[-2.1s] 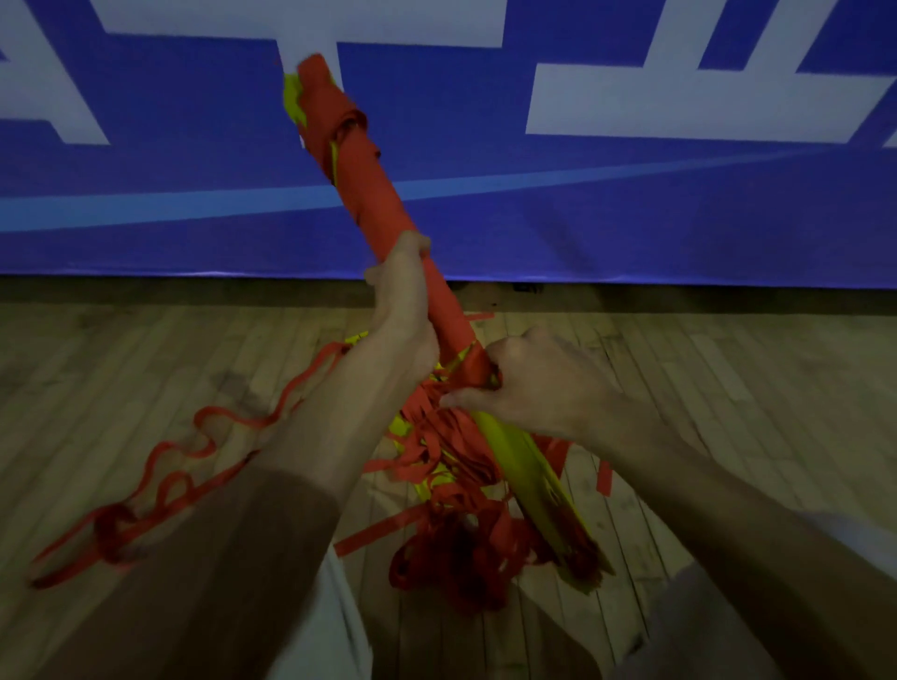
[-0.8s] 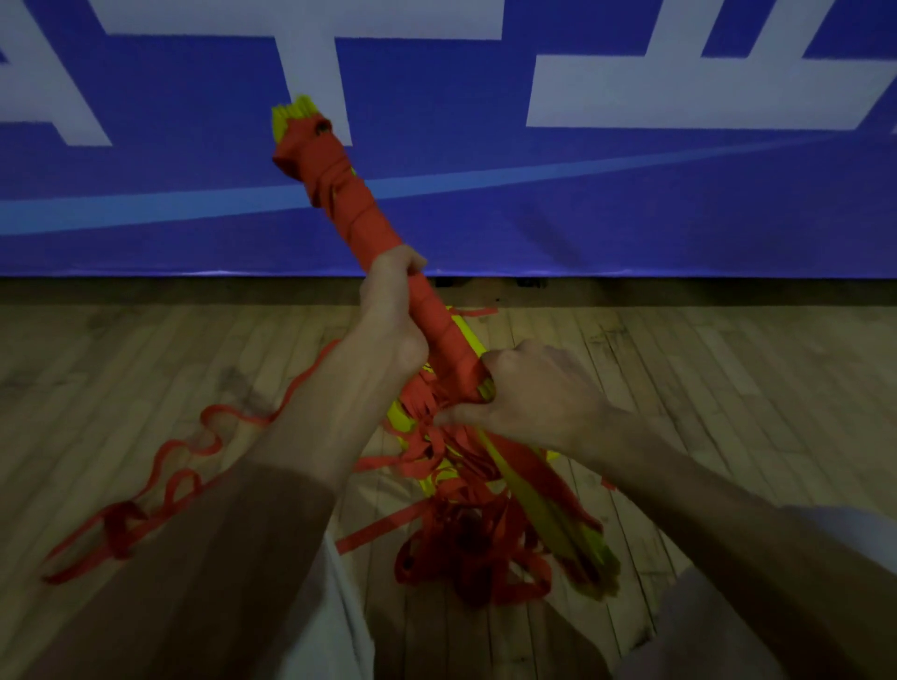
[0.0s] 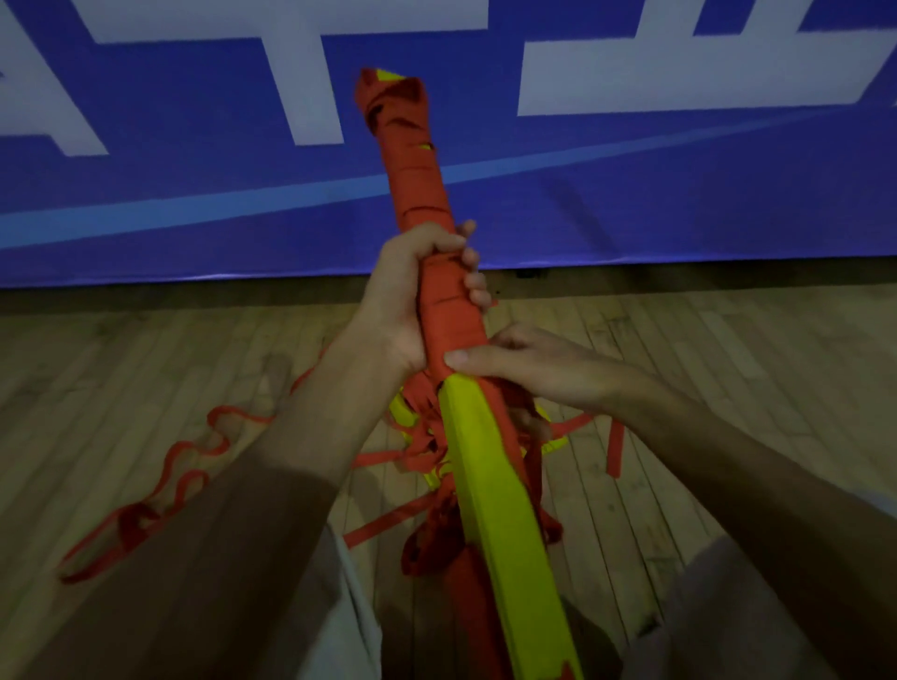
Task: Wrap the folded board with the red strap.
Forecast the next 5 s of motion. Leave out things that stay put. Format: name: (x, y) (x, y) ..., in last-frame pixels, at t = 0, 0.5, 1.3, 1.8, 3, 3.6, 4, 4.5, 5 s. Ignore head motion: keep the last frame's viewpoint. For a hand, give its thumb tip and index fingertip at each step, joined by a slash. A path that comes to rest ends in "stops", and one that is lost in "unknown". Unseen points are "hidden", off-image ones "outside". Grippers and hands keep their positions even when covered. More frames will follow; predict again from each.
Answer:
folded yellow slat board bundle: (457, 358) (442, 338) (452, 333) (450, 339) (463, 334) (438, 327) (480, 321) (484, 336) (443, 323)
long red strap: (484, 372) (463, 351) (479, 361) (506, 367) (486, 362) (490, 373) (507, 355) (517, 367) (491, 379)
left hand: (469, 250)/(479, 234) (431, 242)/(411, 254) (471, 227)/(463, 228) (433, 269)/(424, 270) (475, 229)/(470, 239) (458, 231)/(422, 271) (454, 236)/(436, 255) (469, 216)/(477, 220) (443, 246)/(426, 265)
right hand: (438, 354)/(491, 415) (440, 353)/(498, 385) (429, 370)/(486, 403) (461, 343)/(511, 363) (449, 379)/(461, 385) (444, 386)/(492, 378) (478, 382)/(503, 364) (466, 392)/(506, 408) (447, 422)/(501, 395)

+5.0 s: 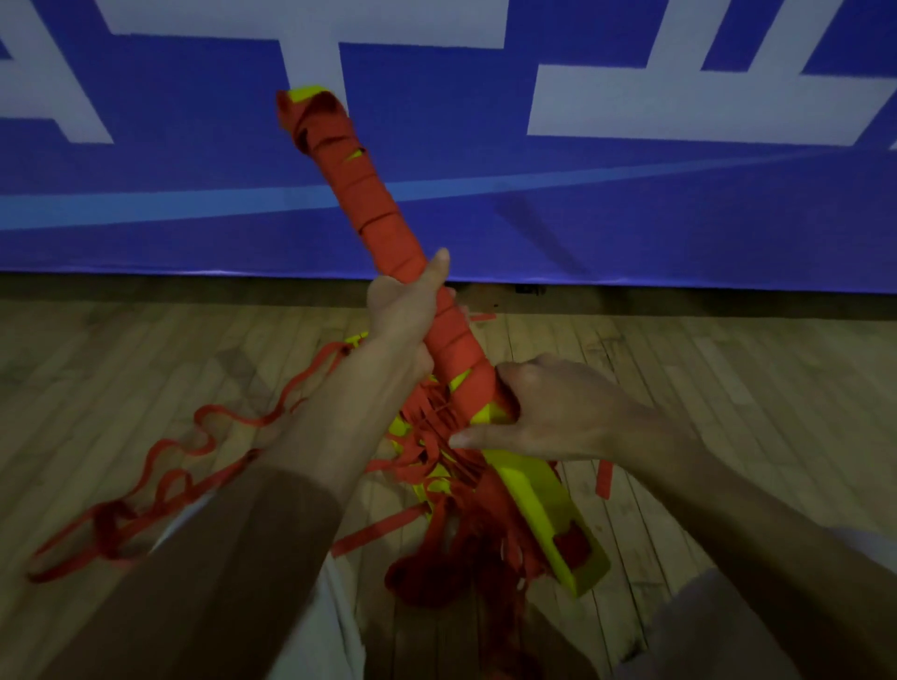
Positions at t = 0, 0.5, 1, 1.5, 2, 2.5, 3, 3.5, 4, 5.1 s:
folded yellow slat board bundle: (448, 336) (478, 304) (473, 352) (446, 338) (474, 296) (460, 355) (432, 325) (462, 306) (446, 303) (442, 286)
long red strap: (493, 395) (516, 345) (493, 385) (480, 400) (516, 362) (520, 417) (488, 396) (513, 375) (505, 424) (517, 411)
left hand: (452, 259)/(434, 277) (446, 230)/(454, 243) (493, 247)/(492, 253) (437, 251)/(427, 267) (466, 212)/(478, 218) (492, 272)/(483, 266) (418, 249)/(404, 270) (465, 230)/(474, 206) (485, 263)/(466, 250) (478, 247)/(485, 228)
right hand: (449, 438)/(502, 412) (472, 350)/(497, 386) (463, 373)/(476, 421) (427, 429)/(488, 403) (470, 372)/(483, 383) (472, 364)/(519, 433) (431, 439)/(483, 425) (488, 425)/(491, 425) (461, 422)/(506, 438) (454, 446)/(495, 433)

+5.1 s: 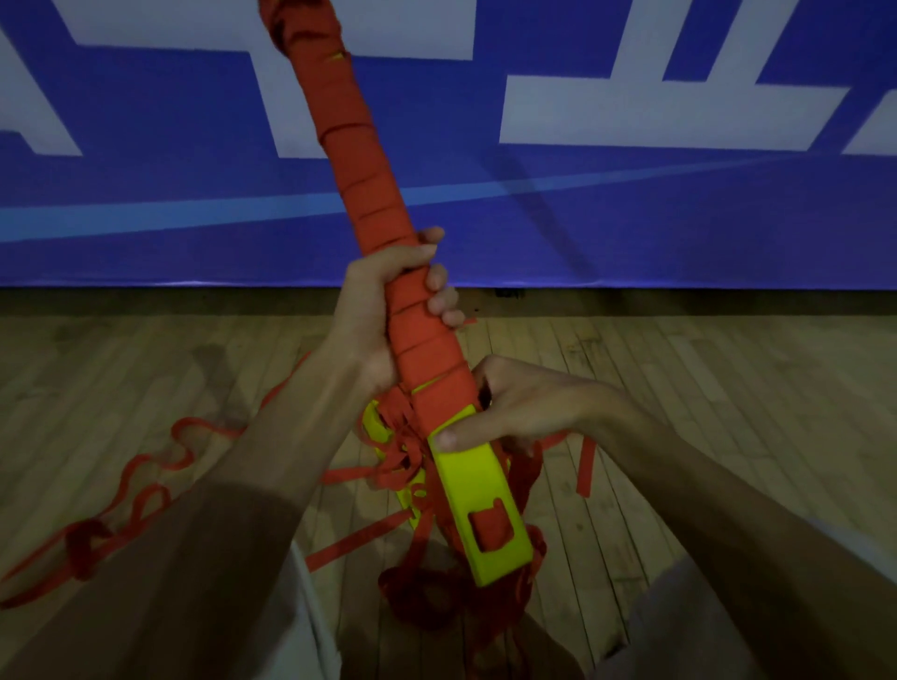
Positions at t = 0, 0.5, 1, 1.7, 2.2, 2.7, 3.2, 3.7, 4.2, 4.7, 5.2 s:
folded yellow slat board bundle: (406, 294) (373, 261) (401, 252) (379, 246) (389, 258) (396, 244) (379, 232) (405, 226) (411, 225) (383, 220) (417, 228)
long red strap: (484, 414) (498, 465) (485, 402) (486, 450) (503, 429) (507, 461) (505, 462) (507, 456) (520, 449) (502, 470) (519, 462)
left hand: (441, 255)/(447, 237) (411, 262)/(391, 252) (434, 255)/(415, 233) (416, 258)/(407, 235) (421, 244)/(384, 238) (440, 245)/(451, 226) (433, 219)/(397, 230) (436, 237)/(407, 230) (465, 268)/(475, 224) (423, 238)/(399, 224) (470, 268)/(479, 230)
right hand: (419, 450)/(465, 436) (415, 423)/(461, 433) (425, 423)/(428, 405) (408, 403)/(435, 421) (438, 411)/(450, 401) (423, 453)/(449, 441) (419, 435)/(463, 442) (432, 447)/(433, 438) (424, 452)/(452, 434) (390, 433)/(452, 429) (434, 461)/(432, 442)

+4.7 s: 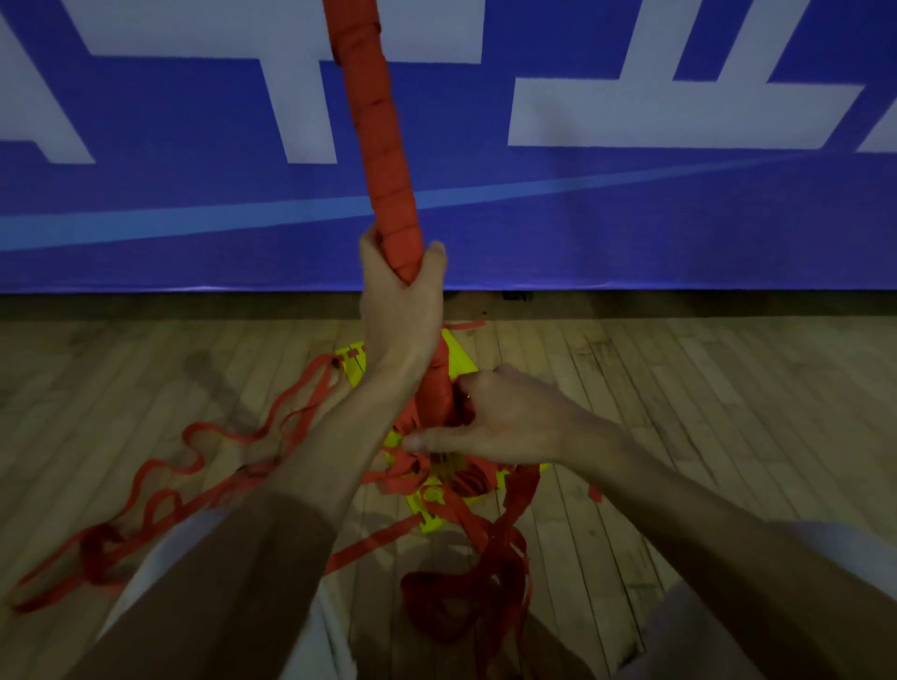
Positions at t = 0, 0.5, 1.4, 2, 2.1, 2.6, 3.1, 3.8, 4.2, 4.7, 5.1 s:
folded yellow slat board bundle: (397, 224) (431, 232) (480, 334) (522, 363) (512, 356) (463, 349) (484, 369) (538, 397) (533, 384) (525, 366) (550, 375)
long red strap: (519, 477) (536, 468) (568, 444) (604, 391) (593, 386) (580, 344) (596, 387) (597, 383) (618, 403) (588, 359) (603, 377)
left hand: (437, 242)/(412, 229) (486, 273)/(494, 233) (466, 298)/(485, 325) (579, 379)/(536, 330) (558, 378)/(511, 323) (519, 329)/(484, 289) (529, 304)/(525, 314) (601, 346)/(568, 356) (555, 423)/(560, 371) (530, 391)/(594, 361) (602, 402)/(569, 352)
right hand: (405, 439)/(466, 435) (450, 468)/(446, 447) (473, 409)/(472, 324) (547, 249)/(578, 296) (541, 252)/(570, 288) (571, 266)/(569, 277) (593, 220)/(591, 295) (582, 220)/(622, 244) (585, 201)/(606, 217) (565, 204)/(540, 261) (588, 224)/(578, 253)

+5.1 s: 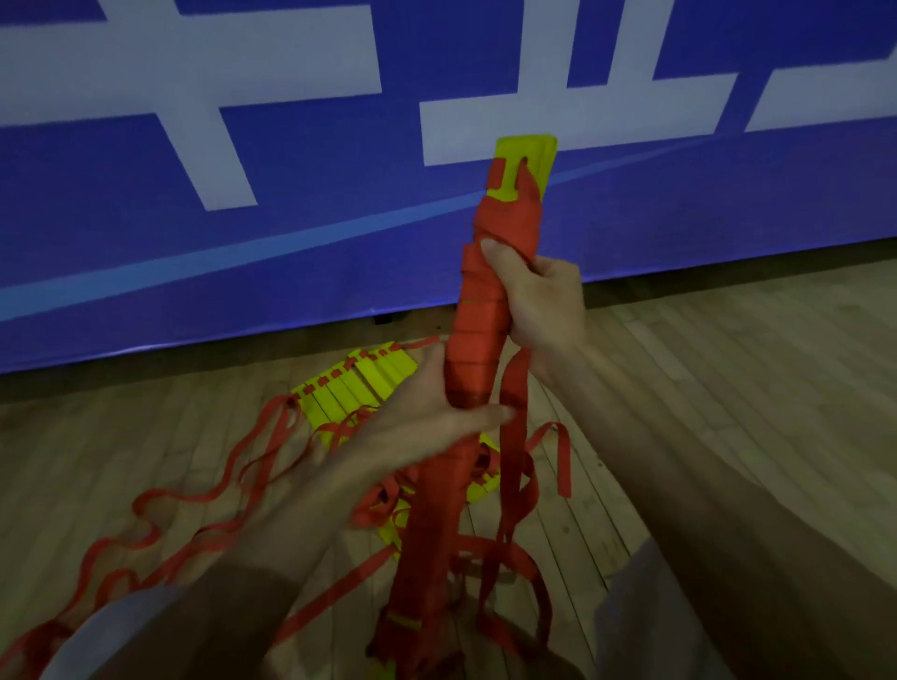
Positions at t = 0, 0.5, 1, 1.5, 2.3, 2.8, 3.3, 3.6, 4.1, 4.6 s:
folded yellow slat board bundle: (465, 393) (386, 380) (401, 361) (453, 394) (445, 390) (458, 394) (461, 387) (431, 388) (453, 386) (442, 394)
long red strap: (516, 386) (507, 332) (484, 364) (513, 387) (512, 388) (498, 376) (524, 399) (507, 404) (488, 385) (511, 410)
left hand: (517, 411)/(484, 365) (421, 377)/(409, 345) (442, 353)/(435, 345) (444, 326)/(487, 377) (454, 343)/(464, 341) (451, 336)/(485, 369) (477, 361)/(479, 375) (408, 320)/(468, 376) (438, 338)/(481, 404) (481, 406)/(457, 359)
right hand: (477, 242)/(472, 270) (439, 278)/(450, 273) (453, 225)/(465, 283) (453, 259)/(458, 271) (471, 227)/(476, 254) (446, 254)/(453, 266) (489, 230)/(494, 257) (453, 241)/(479, 231) (445, 253)/(451, 276) (474, 246)/(498, 275)

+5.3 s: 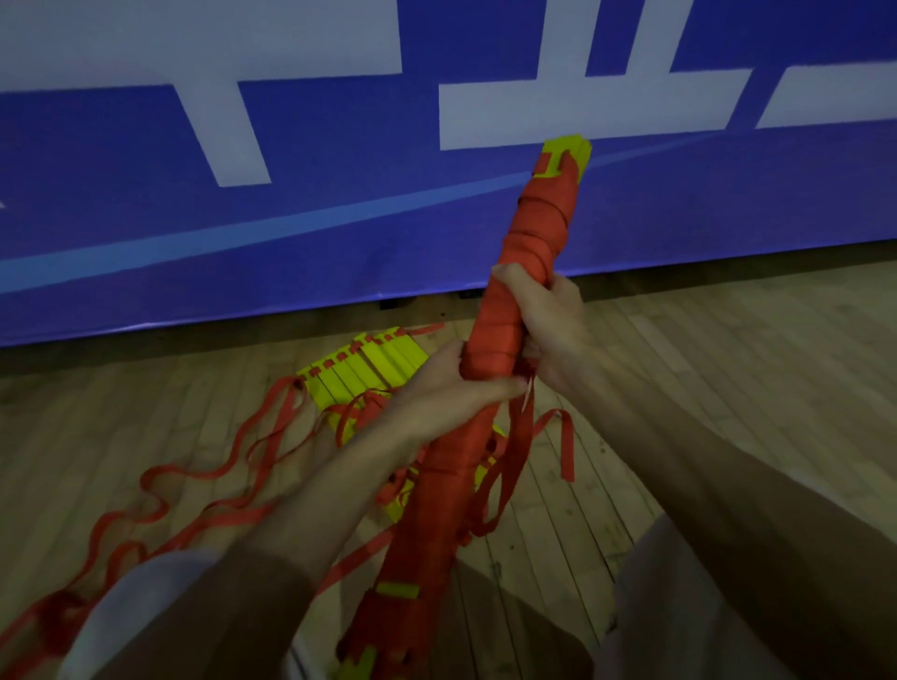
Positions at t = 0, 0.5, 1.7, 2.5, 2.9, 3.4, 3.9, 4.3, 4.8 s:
folded yellow slat board bundle: (476, 393) (451, 441) (478, 379) (498, 365) (469, 394) (483, 393) (493, 346) (474, 388) (489, 406)
long red strap: (521, 414) (526, 425) (540, 421) (539, 435) (534, 432) (518, 376) (531, 440) (535, 432) (525, 396)
left hand: (528, 388)/(506, 367) (494, 440)/(478, 447) (511, 405)/(481, 378) (516, 405)/(494, 386) (496, 435)/(483, 410) (521, 443)/(531, 409) (515, 410)/(464, 370) (503, 432)/(482, 390) (541, 415)/(534, 428)
right hand: (490, 271)/(500, 280) (424, 294)/(464, 336) (462, 253)/(495, 292) (474, 275)/(501, 287) (471, 271)/(489, 293) (451, 282)/(458, 283) (459, 274)/(506, 281) (482, 273)/(494, 287) (472, 276)/(485, 290)

